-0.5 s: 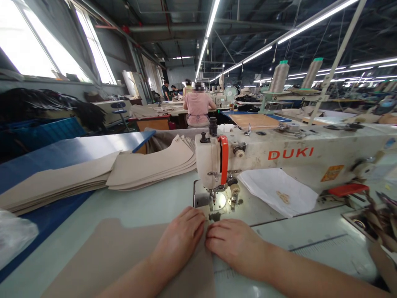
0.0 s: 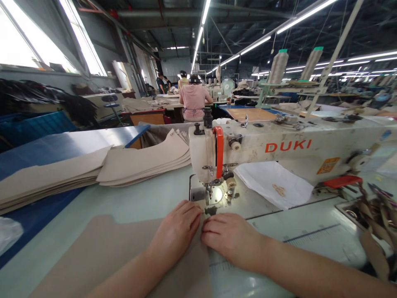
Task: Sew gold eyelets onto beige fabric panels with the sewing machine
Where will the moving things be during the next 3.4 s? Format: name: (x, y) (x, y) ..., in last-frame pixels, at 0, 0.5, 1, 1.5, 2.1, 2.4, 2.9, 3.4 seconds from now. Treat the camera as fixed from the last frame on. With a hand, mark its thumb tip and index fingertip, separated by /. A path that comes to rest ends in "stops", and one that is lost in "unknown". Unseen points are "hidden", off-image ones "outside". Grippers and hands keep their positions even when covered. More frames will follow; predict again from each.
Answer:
beige fabric panel: (124, 257) (125, 254) (119, 259) (128, 251) (144, 225) (145, 224) (141, 227) (146, 221)
left hand: (201, 214)/(204, 222) (202, 214)/(203, 222) (200, 218)/(206, 222) (205, 214)/(211, 215) (208, 198)/(213, 199) (208, 196)/(214, 199) (205, 202)/(212, 197) (204, 205)/(211, 198)
right hand: (205, 246)/(206, 245) (205, 246)/(206, 244) (206, 231)/(204, 228) (211, 225)/(209, 222) (216, 209)/(212, 208) (217, 208)/(212, 207) (214, 219)/(213, 217) (214, 218)/(215, 218)

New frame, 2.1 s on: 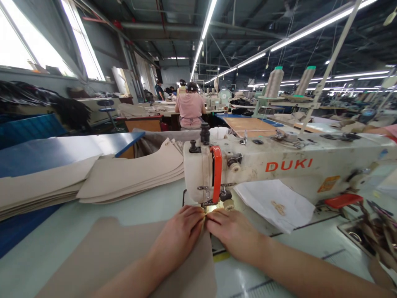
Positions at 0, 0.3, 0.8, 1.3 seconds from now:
left hand: (204, 219)/(209, 220) (204, 218)/(210, 220) (200, 224)/(208, 218) (199, 228)/(207, 218)
right hand: (212, 232)/(208, 231) (213, 231)/(208, 229) (209, 245)/(208, 242) (209, 244)/(210, 243)

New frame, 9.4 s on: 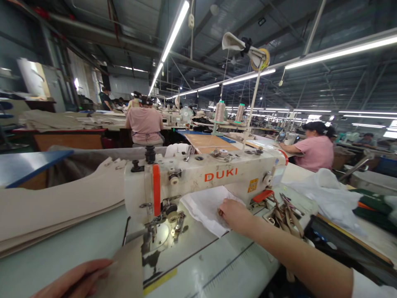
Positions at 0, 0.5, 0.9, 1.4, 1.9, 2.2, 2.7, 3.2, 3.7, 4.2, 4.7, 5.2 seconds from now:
small gold eyelet ring: hidden (219, 212) (218, 212) (163, 255) (117, 283) (119, 279) (111, 287) (114, 286) outside outside (120, 293) (116, 293)
small beige fabric tab: hidden hidden hidden (115, 283) (113, 287) (115, 284) (107, 290) (106, 289) outside outside (116, 297) (114, 294)
right hand: (225, 213)/(223, 217) (225, 212)/(223, 216) (219, 214)/(215, 213) (163, 258)/(168, 253) (110, 286)/(125, 282) (116, 283)/(122, 285) (118, 286)/(111, 293) (109, 289)/(122, 282) outside/(115, 297) outside (130, 293)/outside (124, 296)/(120, 296)

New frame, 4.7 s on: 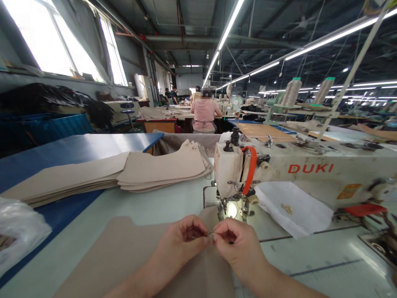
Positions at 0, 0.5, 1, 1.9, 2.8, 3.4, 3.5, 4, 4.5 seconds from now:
beige fabric panel: (138, 253) (138, 253) (138, 253) (140, 263) (139, 266) (142, 258) stops
small beige fabric tab: (210, 238) (208, 235) (213, 236) (216, 227) hidden hidden hidden hidden hidden
left hand: (209, 242)/(204, 238) (202, 240)/(201, 239) (205, 240)/(207, 241) (208, 240)/(212, 223) (214, 230)/(219, 241) (215, 229)/(220, 238) (215, 229)/(220, 238) (218, 229)/(220, 239) (220, 230)/(221, 239)
right hand: (218, 240)/(217, 244) (215, 240)/(212, 238) (219, 240)/(215, 246) (214, 230)/(221, 231) (241, 256)/(233, 258) (224, 250)/(222, 248) (224, 251)/(221, 247) (223, 251)/(221, 247) (224, 260)/(222, 257)

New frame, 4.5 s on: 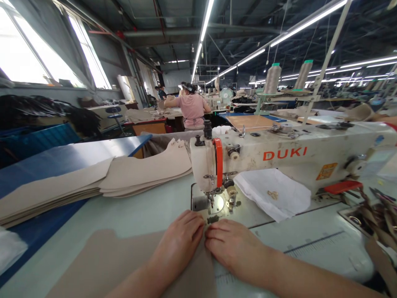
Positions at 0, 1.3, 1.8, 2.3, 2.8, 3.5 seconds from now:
beige fabric panel: (128, 265) (130, 266) (149, 237) (149, 235) (146, 242) (148, 238)
left hand: (204, 225)/(205, 234) (205, 224)/(211, 226) (210, 206)/(215, 208) (210, 204)/(215, 206) (208, 212)/(214, 207) (208, 212)/(214, 207)
right hand: (209, 253)/(207, 251) (211, 240)/(211, 238) (217, 221)/(214, 221) (216, 219)/(213, 218) (216, 229)/(214, 228) (216, 226)/(217, 226)

